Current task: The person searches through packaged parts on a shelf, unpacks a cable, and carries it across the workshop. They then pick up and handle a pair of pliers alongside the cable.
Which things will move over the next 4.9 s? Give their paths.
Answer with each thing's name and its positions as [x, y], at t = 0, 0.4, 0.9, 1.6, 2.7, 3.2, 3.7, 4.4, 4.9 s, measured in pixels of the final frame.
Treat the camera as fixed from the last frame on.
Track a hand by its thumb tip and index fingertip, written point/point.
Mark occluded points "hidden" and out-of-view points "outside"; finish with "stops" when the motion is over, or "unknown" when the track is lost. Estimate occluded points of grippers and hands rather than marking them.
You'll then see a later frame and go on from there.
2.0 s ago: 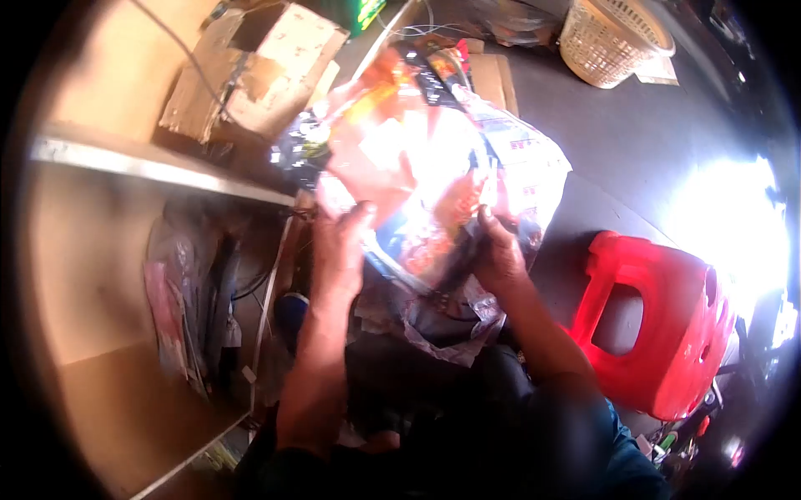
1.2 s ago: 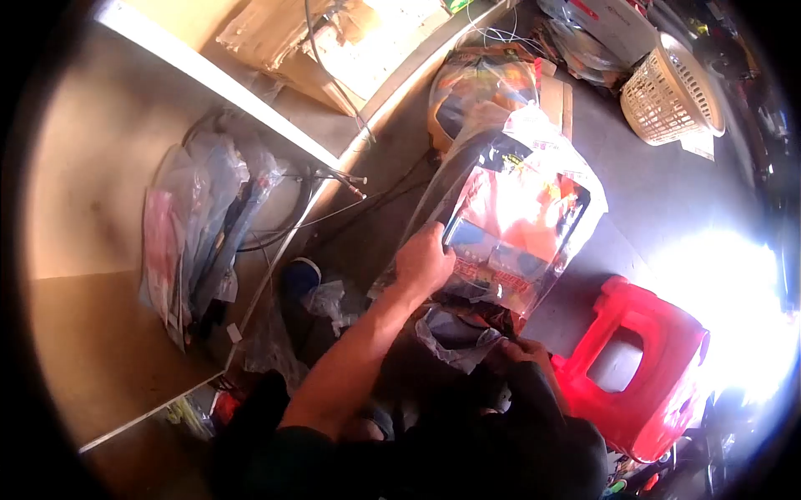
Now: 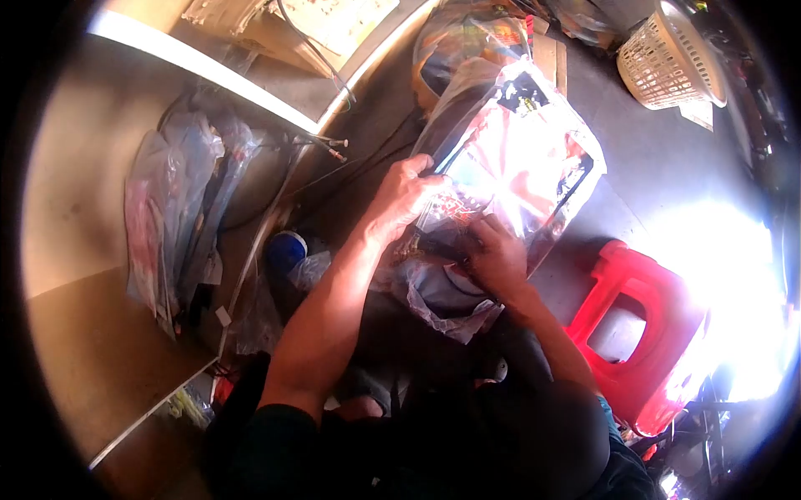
orange and black cable packet: [507, 172] [506, 174] [494, 158] [504, 167] [511, 164] [508, 169] [488, 185] [504, 199] [508, 208]
large clear bag of cables with red print: [444, 281] [444, 281] [444, 281] [444, 281] [444, 281] [444, 281] [444, 281] [444, 281] [472, 128]
silver cable with spring end: hidden hidden [476, 195] [443, 172] [336, 281] [481, 283] [471, 279] [376, 187] [402, 165]
left hand: [446, 182]/[448, 178] [445, 187]/[444, 181] [437, 186]/[433, 172] [488, 190]/[497, 186] [111, 324]/[112, 323] [459, 312]/[438, 287] [487, 319]/[480, 316] [397, 200]/[401, 210] [409, 169]/[413, 173]
right hand: [467, 238]/[468, 226] [472, 232]/[472, 223] [521, 213]/[514, 224] [577, 173]/[580, 171] [598, 181]/[586, 178] [605, 187]/[592, 177] [533, 222]/[515, 215] [535, 249]/[536, 247] [564, 217]/[556, 213]

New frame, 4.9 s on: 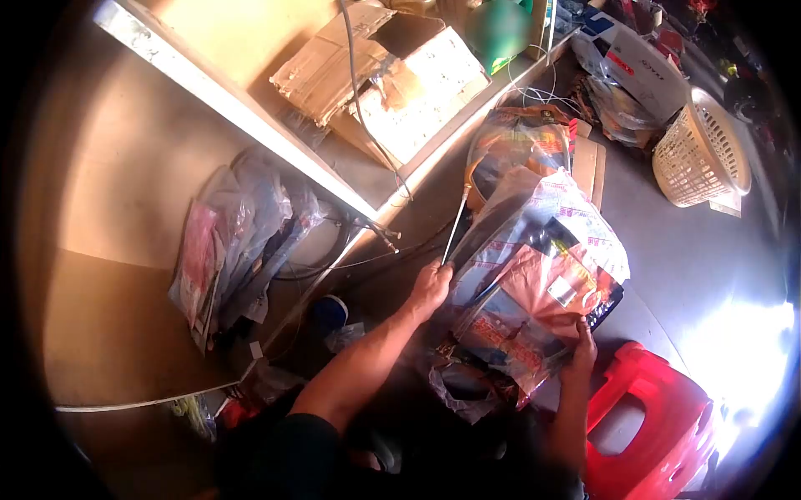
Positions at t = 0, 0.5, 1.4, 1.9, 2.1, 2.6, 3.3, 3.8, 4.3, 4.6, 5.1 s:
orange and black cable packet: [536, 306] [533, 325] [354, 325] [199, 235] [199, 235] [199, 235] [199, 235] [199, 235] [199, 235] [199, 235] hidden
large clear bag of cables with red print: [507, 237] [500, 255] [230, 248] [223, 264] [250, 227] stops
silver cable with spring end: [444, 260] [446, 276] [274, 396] [250, 346] [231, 356] [232, 351] [280, 333] [268, 316] hidden hidden hidden
yellow-orange cable packet: [516, 144] [516, 144] [516, 144] [516, 144] [516, 144] [513, 169] [514, 252] [368, 330] [341, 341] [173, 254] [204, 257]
left hand: [450, 265]/[453, 268] [456, 279]/[451, 278] [283, 398]/[286, 386] [214, 315]/[223, 309] [222, 339]/[236, 338] [227, 337]/[243, 337] [304, 339]/[315, 337] [300, 370]/[284, 320] [272, 363]/[256, 329] [218, 336]/[208, 321] [181, 355]/[178, 344]
right hand: [580, 321]/[574, 316] [577, 331]/[567, 325] [273, 330]/[278, 307] [285, 247]/[278, 219] [506, 257]/[522, 241] [539, 190]/[550, 199] [526, 305]/[530, 291] [455, 376]/[425, 354] [434, 297]/[429, 258] [484, 180]/[487, 158] [490, 160]/[487, 146]

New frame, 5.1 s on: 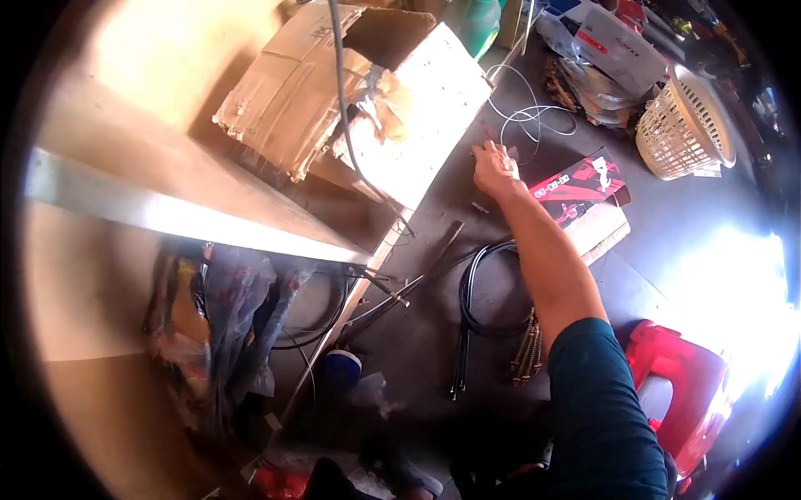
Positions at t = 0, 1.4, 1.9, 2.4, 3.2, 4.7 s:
silver cable with spring end: hidden [210, 424] [222, 422] [229, 425] [229, 427] [244, 428]
yellow-orange cable packet: [185, 331] [186, 312] stops
small clear bag of metal parts: [507, 155] [422, 238] [428, 245] [406, 316] [430, 267] [402, 259]
left hand: [196, 442]/[188, 430] [224, 427]/[231, 424] [229, 421]/[238, 421] [235, 425]/[244, 426] [233, 423]/[240, 421] [249, 427]/[255, 424]
right hand: [482, 168]/[475, 153] [426, 251]/[422, 235] [436, 233]/[432, 233] [417, 306]/[410, 297] [442, 264]/[436, 254] [410, 269]/[401, 261]

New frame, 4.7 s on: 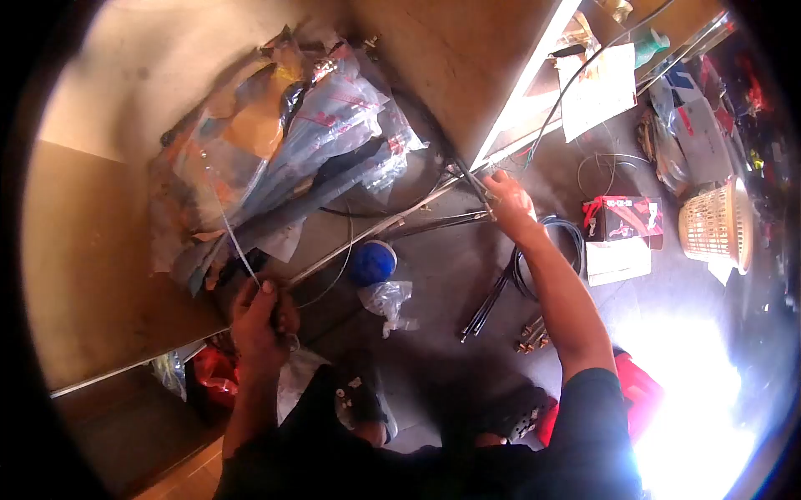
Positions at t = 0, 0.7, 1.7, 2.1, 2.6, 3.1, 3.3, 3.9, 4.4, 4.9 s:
silver cable with spring end: [257, 281] [258, 288] [271, 282] [270, 283] [224, 306] hidden hidden hidden hidden hidden
small clear bag of metal parts: [488, 187] [484, 221] [434, 220] [423, 171] hidden hidden hidden hidden hidden hidden
thin loose wire cable: [349, 237] [415, 218] [404, 262] [416, 263] hidden hidden hidden hidden hidden hidden
left hand: [266, 282]/[273, 282] [266, 288]/[272, 291] [282, 283]/[285, 290] [278, 282]/[283, 289] [226, 336]/[240, 356] unknown
right hand: [489, 200]/[485, 189] [476, 225]/[485, 220] [422, 226]/[429, 226] [411, 183]/[426, 166] [410, 200]/[435, 182] [673, 395]/[656, 376] unknown

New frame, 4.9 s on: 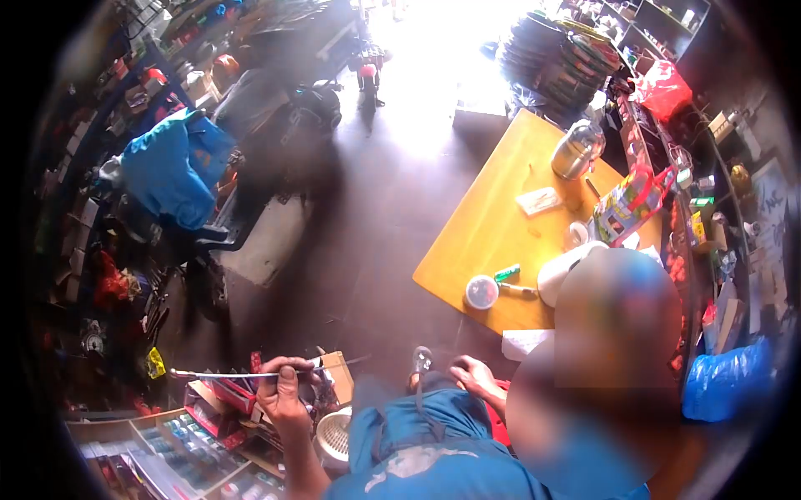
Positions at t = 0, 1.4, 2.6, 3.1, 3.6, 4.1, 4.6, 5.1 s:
silver cable with spring end: [269, 374] [393, 17] outside outside outside outside outside outside
left hand: [286, 369]/[294, 362] [405, 10]/[408, 10] outside outside outside outside outside outside
right hand: [452, 370]/[456, 363] [405, 28]/[405, 29] [480, 27]/[482, 30] outside/[479, 2] outside outside/[483, 0] outside outside

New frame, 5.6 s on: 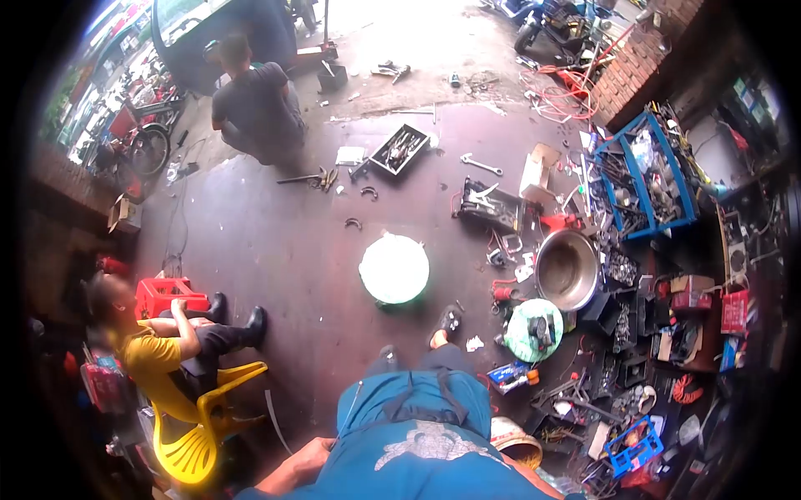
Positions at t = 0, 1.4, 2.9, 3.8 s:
silver cable with spring end: [283, 440] [239, 207] [239, 136] [132, 143]
yellow-handled pliers: hidden [340, 101] [272, 121] [128, 159]
left hand: [349, 455]/[349, 452] [242, 207]/[240, 214] [248, 128]/[249, 133] [126, 142]/[127, 158]
right hand: [480, 452]/[479, 452] [380, 182]/[391, 197] [263, 116]/[273, 119] [132, 147]/[131, 149]

